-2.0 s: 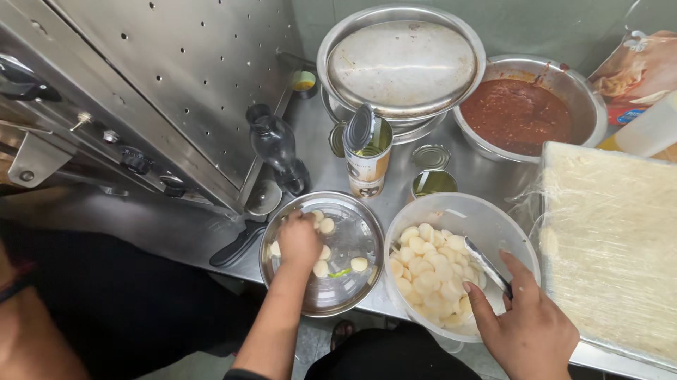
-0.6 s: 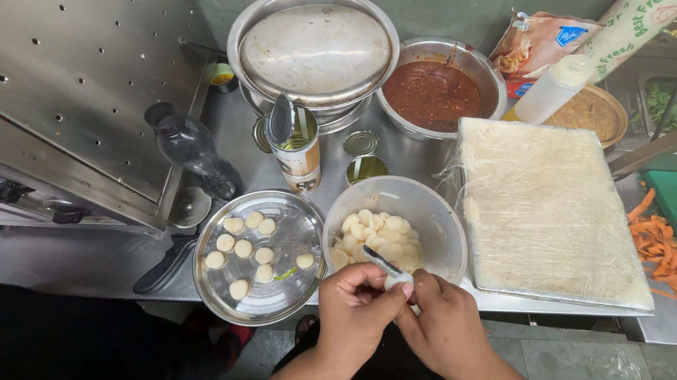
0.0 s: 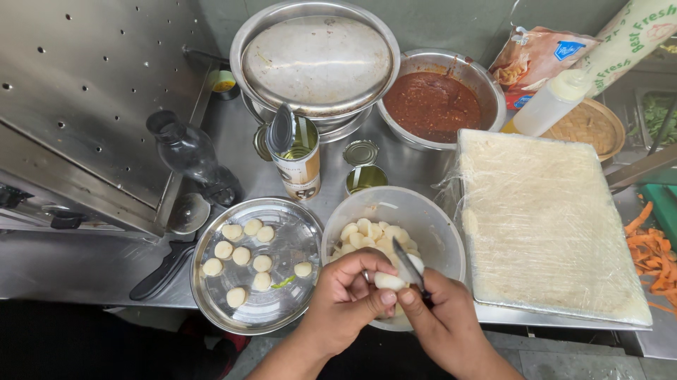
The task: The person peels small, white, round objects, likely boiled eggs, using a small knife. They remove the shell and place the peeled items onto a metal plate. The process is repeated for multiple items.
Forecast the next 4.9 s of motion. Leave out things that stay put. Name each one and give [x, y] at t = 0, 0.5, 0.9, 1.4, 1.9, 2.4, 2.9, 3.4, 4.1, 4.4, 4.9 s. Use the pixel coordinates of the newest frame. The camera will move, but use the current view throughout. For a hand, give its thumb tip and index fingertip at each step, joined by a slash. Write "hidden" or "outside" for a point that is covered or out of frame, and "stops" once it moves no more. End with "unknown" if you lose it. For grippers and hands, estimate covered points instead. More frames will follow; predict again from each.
small black-handled knife: [409, 266] [390, 265] [378, 272] [396, 257] [383, 268] [379, 267] [400, 257] [398, 259] [390, 271] [378, 268] [362, 282]
white round food piece: [388, 282] [393, 284] [398, 273] [396, 285] [390, 285] [387, 279] [376, 273] [372, 277] [389, 289] stops
left hand: [395, 293]/[395, 271] [401, 295]/[397, 283] [400, 288]/[395, 259] [399, 293]/[395, 278] [393, 291]/[386, 286] [377, 293]/[387, 263] [384, 285]/[385, 259] [373, 284]/[369, 274] [390, 296]/[388, 289] [392, 295]/[387, 290] [393, 287]/[387, 280]
right hand: [396, 292]/[397, 287] [391, 301]/[413, 282] [387, 302]/[402, 282] [387, 300]/[418, 279] [385, 297]/[405, 285] [380, 296]/[388, 287] [404, 284]/[399, 284] [407, 277]/[419, 272] [387, 304]/[413, 290] [385, 302]/[405, 292] [385, 299]/[397, 298]

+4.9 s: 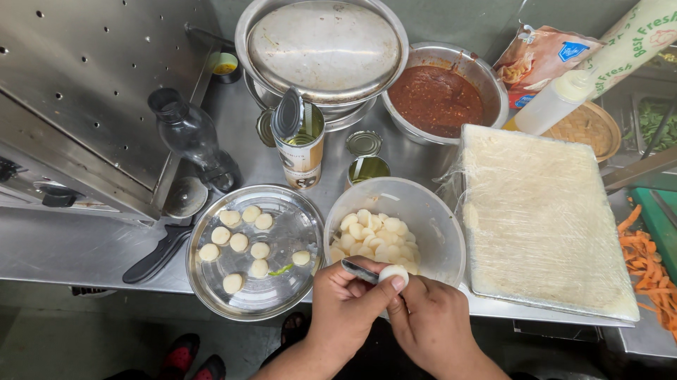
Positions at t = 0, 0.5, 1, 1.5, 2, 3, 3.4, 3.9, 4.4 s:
small black-handled knife: [363, 273] [340, 277] [437, 277] [448, 274] [450, 264] [393, 269] [396, 263] [419, 240] [404, 252]
white round food piece: [394, 277] [355, 275] [380, 250] hidden hidden hidden hidden hidden hidden
white round food piece: [263, 221] [263, 221] [263, 221] [263, 221] [295, 239] [395, 297] [410, 279] [416, 271] [415, 268]
left hand: [396, 279]/[390, 272] [345, 287]/[356, 264] [367, 271]/[370, 251] [237, 254]/[232, 237] [276, 236]/[284, 222] [386, 310]/[391, 281] [406, 290]/[405, 265] [408, 279]/[412, 256] [404, 275]/[407, 257]
right hand: [385, 291]/[398, 290] [377, 297]/[378, 282] [417, 276]/[418, 285] [426, 270]/[423, 266] [425, 267]/[426, 267] [387, 321]/[412, 291] [406, 297]/[411, 295] [413, 289]/[430, 265] [416, 285]/[416, 281]

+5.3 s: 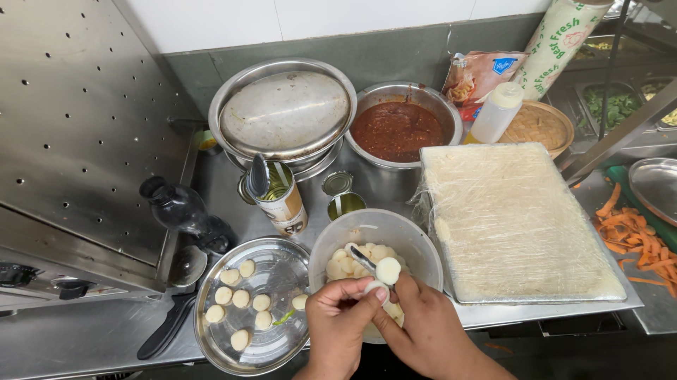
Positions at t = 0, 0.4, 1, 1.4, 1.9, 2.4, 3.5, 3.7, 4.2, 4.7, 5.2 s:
small black-handled knife: [365, 262] [363, 272] [361, 276] [376, 246] [395, 261] [369, 290] [371, 269] [374, 265] [371, 281] [352, 286] [370, 279]
white round food piece: [241, 299] [241, 299] [241, 299] [241, 299] [285, 306] [361, 320] [342, 291] [345, 295] [371, 304] [372, 296] [376, 302]
left hand: [379, 295]/[375, 283] [380, 291]/[376, 286] [368, 286]/[372, 263] [364, 305]/[357, 291] [248, 301]/[252, 291] [359, 339]/[363, 302] [358, 286]/[355, 261] [344, 296]/[347, 271] [373, 312]/[370, 293] [377, 303]/[367, 304] [370, 308]/[372, 288]
right hand: [374, 310]/[394, 285] [378, 305]/[394, 299] [373, 299]/[389, 296] [398, 286]/[389, 241] [392, 282]/[409, 248] [372, 344]/[383, 312] [389, 296]/[390, 296] [404, 272]/[409, 279] [368, 326]/[391, 295] [375, 314]/[391, 307] [366, 319]/[378, 306]

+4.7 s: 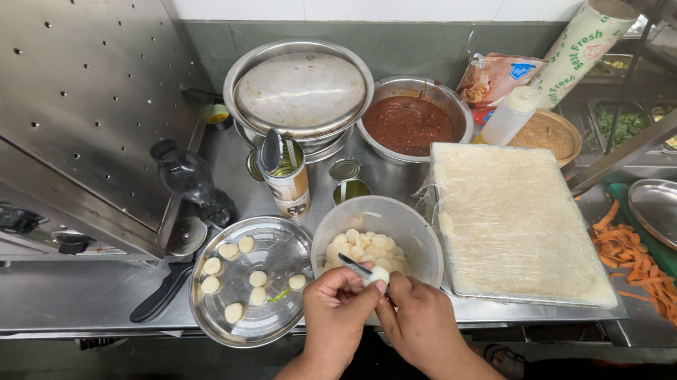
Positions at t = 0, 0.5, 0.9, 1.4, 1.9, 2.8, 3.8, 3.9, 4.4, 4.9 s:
small black-handled knife: [358, 267] [376, 262] [368, 250] [358, 249] [344, 259] [401, 257] [422, 263] [417, 260] [387, 284] [366, 282]
white round food piece: [377, 278] [383, 281] [372, 278] [368, 267] [369, 250] [358, 264] [382, 285] [386, 286] [399, 302] [390, 289]
left hand: [380, 285]/[370, 286] [376, 288]/[379, 268] [378, 285]/[371, 274] [377, 275]/[356, 256] [377, 264]/[357, 242] [368, 271]/[365, 256] [381, 294]/[375, 275] [387, 296]/[381, 279] [399, 309]/[395, 303] [390, 296]/[384, 298]
right hand: [377, 296]/[394, 291] [369, 299]/[381, 288] [369, 299]/[390, 270] [370, 289]/[390, 267] [373, 279]/[389, 281] [409, 263]/[423, 268] [409, 279]/[435, 272] [408, 293]/[426, 275] [393, 318]/[415, 288] [384, 308]/[404, 289]

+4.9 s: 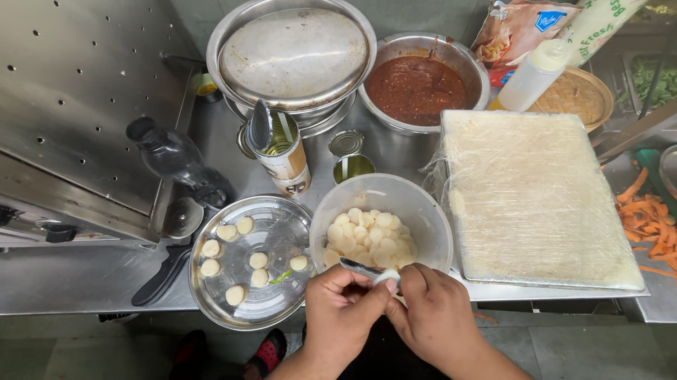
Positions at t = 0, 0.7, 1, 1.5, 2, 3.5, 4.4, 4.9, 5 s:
small black-handled knife: [363, 270] [366, 245] [374, 245] [387, 245] [400, 245] [380, 247] [362, 262] [371, 251] [372, 250]
white round food piece: [387, 280] [387, 243] [395, 245] hidden hidden hidden hidden hidden hidden
white round food piece: [258, 260] [258, 260] [258, 260] [283, 262] [323, 266] [383, 276] [385, 267] [382, 277] [381, 276]
left hand: [389, 286]/[382, 287] [364, 263]/[372, 238] [388, 262]/[382, 234] [270, 245]/[263, 229] [326, 289]/[325, 251] [387, 283]/[388, 263] [389, 279]/[389, 254] [389, 280]/[382, 273] [388, 276]/[387, 270]
right hand: [382, 297]/[404, 278] [394, 260]/[401, 274] [423, 230]/[421, 261] [417, 231]/[416, 198] [394, 273]/[402, 262] [385, 292]/[409, 271] [381, 285]/[398, 285] [383, 289]/[405, 274] [382, 290]/[407, 274]

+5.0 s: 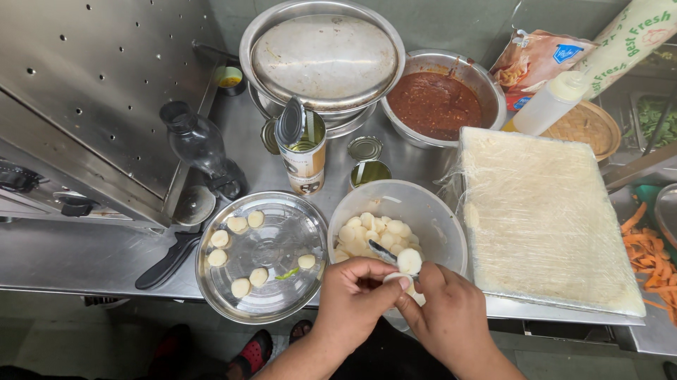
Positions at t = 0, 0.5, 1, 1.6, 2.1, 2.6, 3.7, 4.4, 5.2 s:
small black-handled knife: [386, 254] [389, 259] [373, 256] [398, 244] [438, 238] [435, 236] [393, 267] [406, 243] [399, 246]
white round food piece: [397, 281] [398, 278] [399, 268] [403, 253] hidden hidden hidden hidden hidden
white round food piece: [255, 218] [255, 218] [255, 218] [255, 218] [255, 218] hidden [399, 292] [400, 272] [409, 270]
left hand: [404, 282]/[402, 276] [402, 278]/[401, 279] [396, 265]/[396, 272] [399, 269]/[402, 241] [369, 254]/[366, 235] [269, 220]/[275, 208] [393, 309]/[399, 277] [394, 288]/[399, 252] [402, 277]/[410, 256]
right hand: [394, 295]/[420, 281] [390, 296]/[420, 282] [389, 283]/[413, 283] [414, 258]/[405, 284] [450, 235]/[444, 232] [424, 249]/[445, 231] [391, 313]/[406, 281] [396, 299]/[396, 264] [400, 285]/[407, 263]

